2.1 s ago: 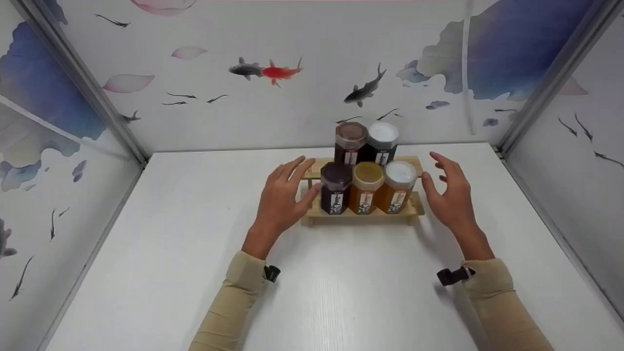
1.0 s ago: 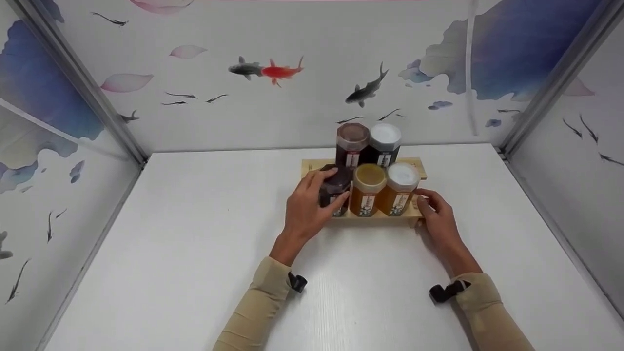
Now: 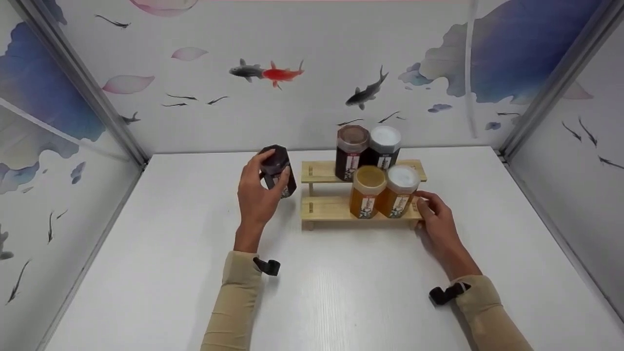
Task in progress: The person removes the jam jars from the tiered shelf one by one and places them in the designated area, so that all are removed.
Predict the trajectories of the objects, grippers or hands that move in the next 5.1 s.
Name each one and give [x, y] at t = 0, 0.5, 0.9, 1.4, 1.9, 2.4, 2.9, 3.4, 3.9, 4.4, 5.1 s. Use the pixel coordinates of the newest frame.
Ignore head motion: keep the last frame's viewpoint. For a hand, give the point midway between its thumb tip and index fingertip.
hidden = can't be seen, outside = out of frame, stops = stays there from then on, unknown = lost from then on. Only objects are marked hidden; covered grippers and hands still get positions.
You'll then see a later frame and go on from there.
dark purple jam jar with dark lid: [278, 171] [283, 182] stops
orange jam jar with yellow lid: [368, 192] [368, 192] [368, 192] [368, 192] [368, 192] [368, 192] [366, 191] [368, 195] [341, 180] [266, 157] [247, 174]
left hand: [286, 163] [291, 174] [291, 172] [291, 172] [296, 168] [370, 184] [373, 190] [377, 197] [347, 175] [273, 151] [255, 166]

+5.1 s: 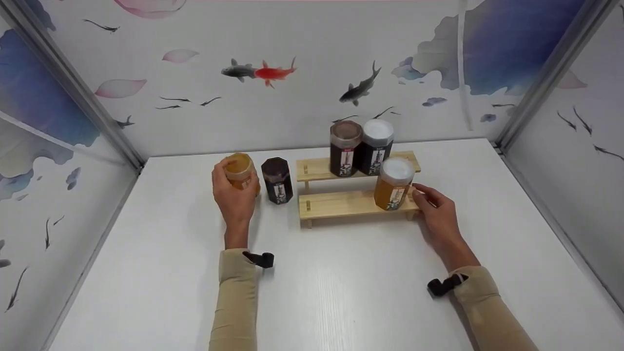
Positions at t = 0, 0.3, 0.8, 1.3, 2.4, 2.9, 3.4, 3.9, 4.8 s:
orange jam jar with yellow lid: [242, 175] [250, 182] stops
orange jam jar with white lid: [394, 184] [394, 184] [394, 184] [394, 184] [394, 184] [394, 185] [391, 186] [358, 174] [246, 161]
left hand: [250, 166] [258, 173] [259, 175] [259, 176] [397, 188] [405, 189] [401, 189] [369, 178] [255, 159]

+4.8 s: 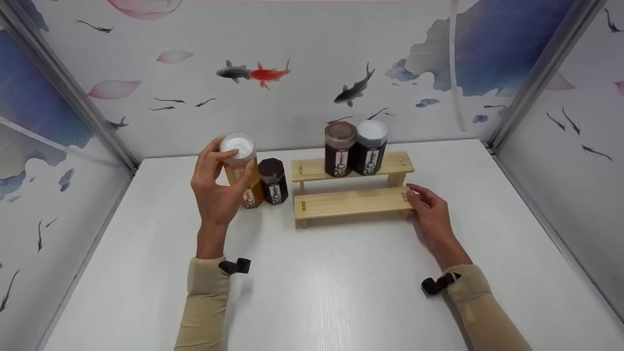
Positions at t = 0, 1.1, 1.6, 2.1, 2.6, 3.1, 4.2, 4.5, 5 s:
orange jam jar with white lid: [241, 162] [217, 186] stops
dark red jam jar with brown lid: [339, 149] [339, 149] [339, 149] [339, 149] [339, 149] [339, 149] [334, 157] [323, 165] [293, 167]
left hand: [250, 159] [219, 174] [222, 177] [221, 172] [292, 167] [333, 158] [342, 157] [331, 165] [296, 164]

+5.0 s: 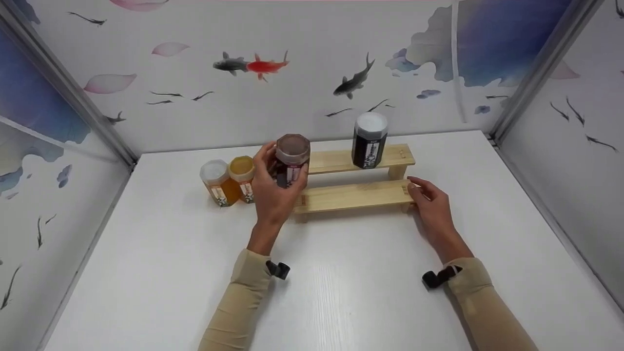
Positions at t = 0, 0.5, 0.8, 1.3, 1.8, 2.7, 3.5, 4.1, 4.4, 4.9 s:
dark red jam jar with brown lid: [292, 161] [274, 178] [276, 188] [279, 196] stops
black jam jar with white lid: [370, 140] [370, 140] [370, 140] [370, 140] [370, 140] [370, 140] [370, 141] [367, 157] [357, 166] [305, 163]
left hand: [296, 158] [281, 170] [283, 177] [289, 186] [290, 187] [335, 166] [378, 141] [377, 159] [364, 168] [314, 162]

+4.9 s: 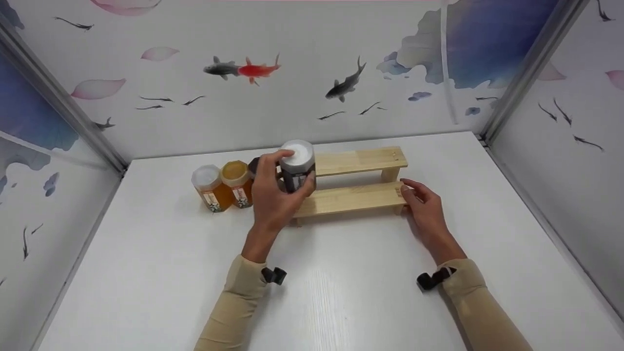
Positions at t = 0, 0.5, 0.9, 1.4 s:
black jam jar with white lid: [298, 167] [246, 171] [229, 177] [241, 201]
left hand: [307, 166] [255, 168] [238, 174] [248, 192]

